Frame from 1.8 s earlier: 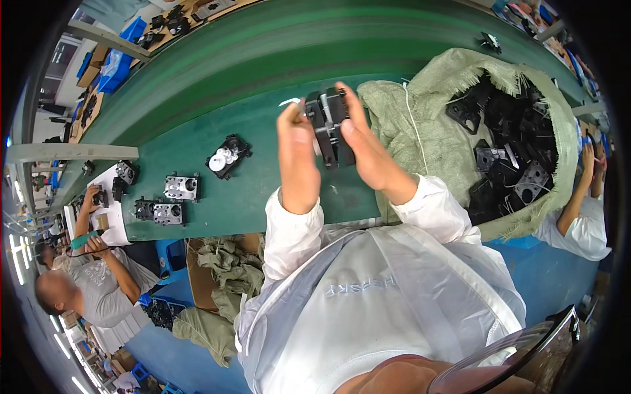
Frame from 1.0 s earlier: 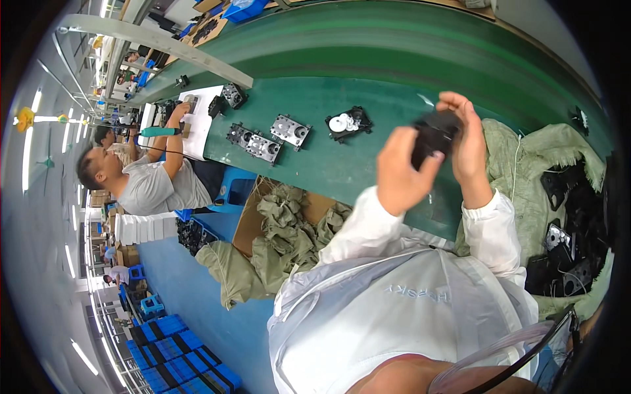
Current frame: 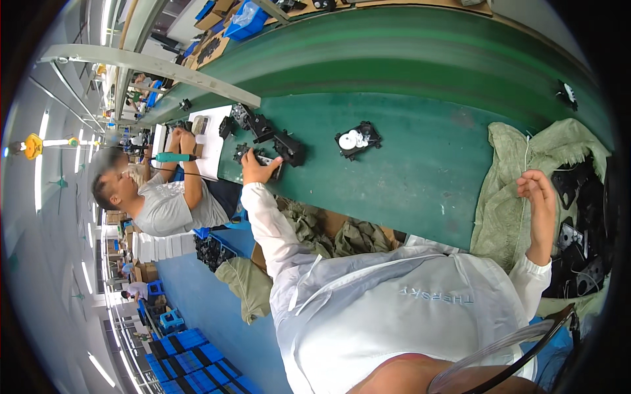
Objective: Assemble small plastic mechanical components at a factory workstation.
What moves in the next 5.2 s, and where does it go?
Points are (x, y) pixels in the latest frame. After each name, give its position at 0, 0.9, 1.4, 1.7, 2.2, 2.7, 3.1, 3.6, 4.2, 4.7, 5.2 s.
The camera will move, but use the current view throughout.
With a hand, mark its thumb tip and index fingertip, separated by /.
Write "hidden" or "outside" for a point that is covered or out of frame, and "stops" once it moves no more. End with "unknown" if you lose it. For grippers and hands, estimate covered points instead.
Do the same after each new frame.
black gearbox: (268, 164) (251, 160) stops
black base with white gears: hidden (562, 96) (562, 96) (562, 96) (543, 67) (564, 152) (557, 158) (549, 160) (537, 157) (530, 152) (519, 140)
black plastic cover: hidden (566, 188) (561, 188) (564, 196) (573, 204) (535, 148) (528, 143) (525, 148) (524, 149) (523, 148) (516, 141)
left hand: (280, 160)/(250, 149) (289, 148)/(271, 132) (449, 111)/(451, 90) (491, 71)/(486, 60) (503, 46)/(500, 47) (498, 82)/(502, 95) (494, 85)/(496, 102) (498, 95)/(499, 112) (491, 98)/(493, 112) (492, 100)/(493, 115) (488, 114)/(493, 107)
right hand: (532, 180)/(524, 176) (566, 221)/(569, 212) (556, 202)/(559, 190) (563, 211)/(569, 199) (587, 204)/(577, 184) (553, 148)/(535, 112) (541, 137)/(522, 112) (537, 138)/(517, 117) (535, 137)/(514, 124) (531, 138)/(511, 125) (524, 134)/(522, 108)

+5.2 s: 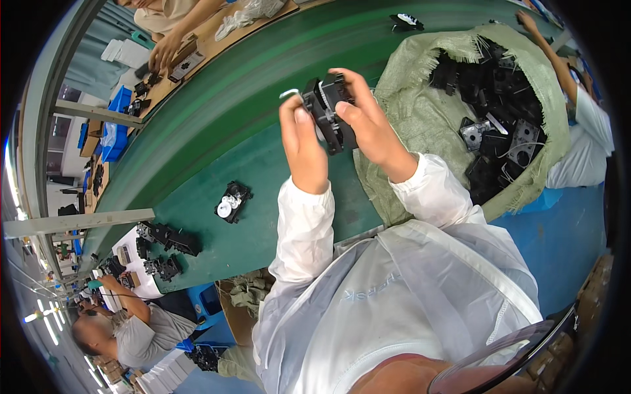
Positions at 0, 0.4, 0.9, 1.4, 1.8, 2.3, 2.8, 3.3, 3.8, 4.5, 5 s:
black base with white gears: (321, 116) (296, 141) (215, 188) (171, 202) (171, 216) stops
black plastic cover: (338, 112) (312, 133) (223, 180) (173, 199) (171, 215) stops
black base with white gears: (406, 22) (406, 22) (406, 22) (406, 22) (406, 22) (406, 22) (386, 24) (420, 32) (348, 41) (311, 100) (308, 134)
black plastic cover: hidden hidden hidden hidden hidden hidden (475, 135) (475, 135) (473, 132) (473, 149) (375, 119)
left hand: (300, 111)/(306, 99) (334, 151)/(303, 131) (240, 181)/(220, 181) (172, 196)/(166, 208) (213, 176)/(204, 172) (289, 69)/(278, 62) (285, 68)/(281, 68) (277, 62)/(273, 63) (279, 36)/(278, 37) (261, 84)/(280, 75) (256, 119)/(281, 115)
right hand: (341, 100)/(332, 77) (332, 107)/(308, 96) (321, 101)/(301, 93) (395, 126)/(384, 115) (476, 135)/(478, 121) (490, 144)/(484, 118) (505, 148)/(521, 126) (506, 151)/(528, 135) (486, 164)/(480, 156) (466, 148)/(461, 133) (372, 144)/(371, 90)

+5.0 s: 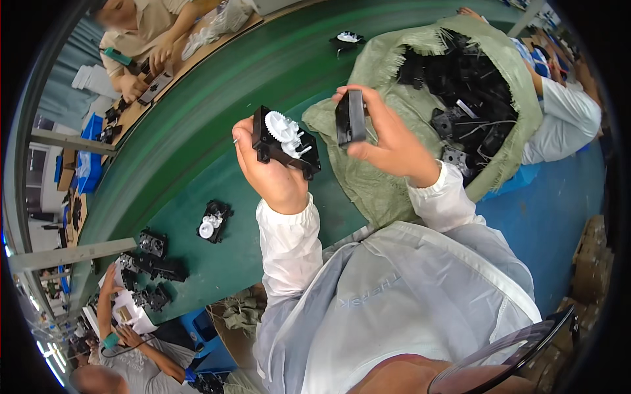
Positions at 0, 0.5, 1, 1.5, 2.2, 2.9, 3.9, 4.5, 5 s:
black base with white gears: (285, 141) (271, 158) (284, 150) (289, 149) (286, 149) (269, 150) (263, 95) (159, 175) (159, 175)
black plastic cover: (351, 118) (331, 120) (307, 127) (304, 125) (305, 129) (290, 138) (265, 90) (155, 174) (155, 174)
black base with white gears: (347, 40) (347, 40) (347, 40) (347, 40) (347, 40) (347, 40) (347, 40) (209, 93) (322, 50)
left hand: (232, 130)/(256, 124) (238, 132)/(250, 140) (247, 121)/(258, 136) (253, 121)/(262, 136) (247, 123)/(258, 137) (257, 132)/(253, 122) (227, 126)/(216, 130) (176, 111)/(173, 113) (232, 72)/(226, 75)
right hand: (351, 143)/(344, 91) (358, 146)/(345, 112) (327, 142)/(319, 120) (318, 144)/(311, 123) (327, 139)/(321, 119) (310, 148)/(293, 120) (257, 64)/(257, 69) (460, 127)/(448, 108) (449, 174)/(455, 155)

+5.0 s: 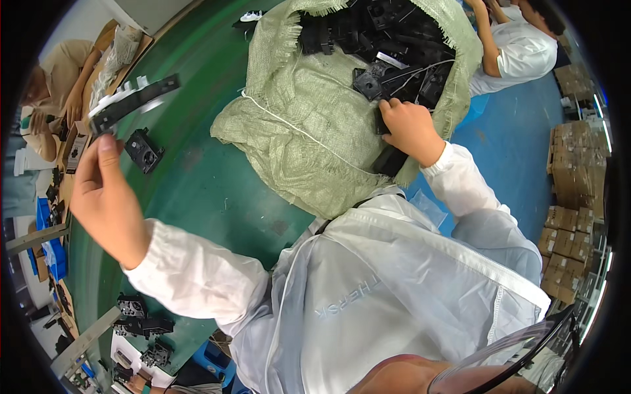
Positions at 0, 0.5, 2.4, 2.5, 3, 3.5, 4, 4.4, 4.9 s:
black base with white gears: (133, 101) (123, 255) (114, 290) (101, 267) (149, 132) (149, 121) stops
black plastic cover: (386, 120) (296, 116) (161, 203) (148, 192) (159, 120) (144, 119) stops
black base with white gears: (250, 20) (250, 20) (250, 20) (250, 20) (250, 20) (133, 151) (108, 163) (102, 265) (116, 251)
black plastic cover: hidden hidden hidden hidden hidden hidden (363, 84) (307, 73) (271, 110)
left hand: (107, 138)/(107, 137) (146, 163)/(159, 154) (153, 175)/(161, 166) (167, 166)/(163, 151) (171, 136)/(157, 134) (142, 161)/(139, 162) (123, 168)/(125, 167) (109, 252)/(98, 241) (127, 213)/(133, 201)
right hand: (389, 134)/(391, 113) (321, 73)/(277, 95) (174, 159)/(172, 149) (168, 133)/(168, 117) (164, 73)/(166, 92) (217, 72)/(219, 65) (370, 90)/(359, 78) (300, 84)/(311, 68) (279, 78)/(256, 80)

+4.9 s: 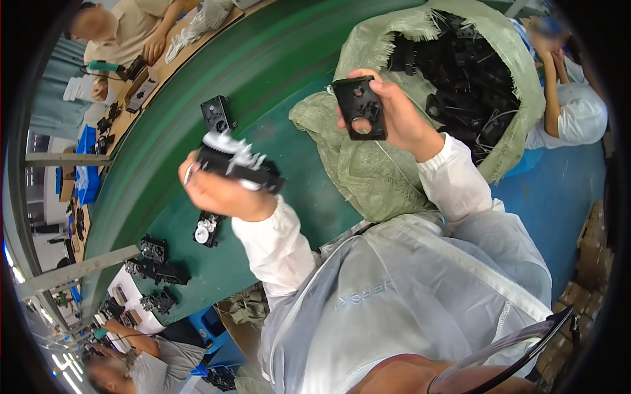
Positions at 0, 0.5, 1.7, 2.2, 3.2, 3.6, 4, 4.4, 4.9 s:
black base with white gears: (240, 164) (282, 163) (250, 175) (252, 130) (247, 74) (207, 90) stops
black plastic cover: (360, 108) (307, 132) (289, 145) (281, 119) (251, 64) (205, 88) stops
black base with white gears: hidden hidden (386, 5) (386, 5) (386, 5) (386, 5) (386, 5) (340, 11) (301, 19)
black plastic cover: hidden hidden hidden hidden hidden (472, 32) (468, 25) (448, 54) (351, 51)
left hand: (198, 156)/(206, 148) (230, 137)/(244, 140) (248, 137)/(262, 140) (287, 136)/(270, 116) (222, 95)/(215, 97) (245, 78)/(228, 71) (327, 54)/(312, 48) (313, 46)/(309, 47) (224, 58)/(236, 55)
right hand: (370, 82)/(347, 79) (304, 102)/(268, 87) (286, 113)/(259, 111) (289, 96)/(274, 81) (445, 64)/(452, 50) (467, 43)/(468, 27) (466, 37)/(473, 35) (476, 53)/(444, 34) (355, 30)/(325, 35)

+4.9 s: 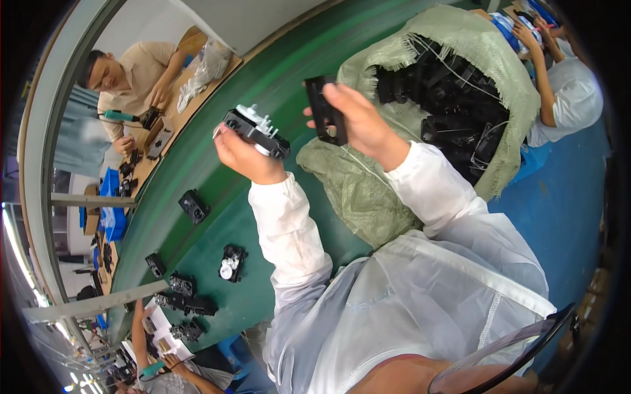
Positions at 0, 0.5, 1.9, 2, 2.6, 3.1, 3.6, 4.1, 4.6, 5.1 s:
black base with white gears: (256, 131) (262, 176) (259, 167) (251, 172) (258, 143) stops
black plastic cover: (325, 110) (292, 140) (274, 152) (265, 158) (257, 139) stops
black base with white gears: (232, 263) (232, 263) (232, 263) (232, 263) (233, 269) (228, 257) (275, 240) (293, 242) (289, 239) (303, 222)
black plastic cover: hidden hidden hidden hidden hidden (443, 166) (422, 181) (349, 201) (331, 189) (304, 211)
left hand: (225, 123)/(235, 119) (237, 134)/(249, 137) (291, 158)/(280, 153) (284, 163)/(274, 158) (238, 283)/(227, 280) (227, 276)/(225, 275) (253, 254)/(250, 241) (261, 237)/(274, 225) (256, 239)/(267, 224) (267, 216)/(280, 217)
right hand: (331, 83)/(309, 88) (281, 111)/(270, 124) (267, 118)/(268, 126) (255, 129)/(260, 131) (248, 120)/(259, 98) (455, 181)/(447, 167) (429, 189)/(432, 179) (358, 212)/(333, 175) (340, 217)/(328, 190) (324, 222)/(301, 190)

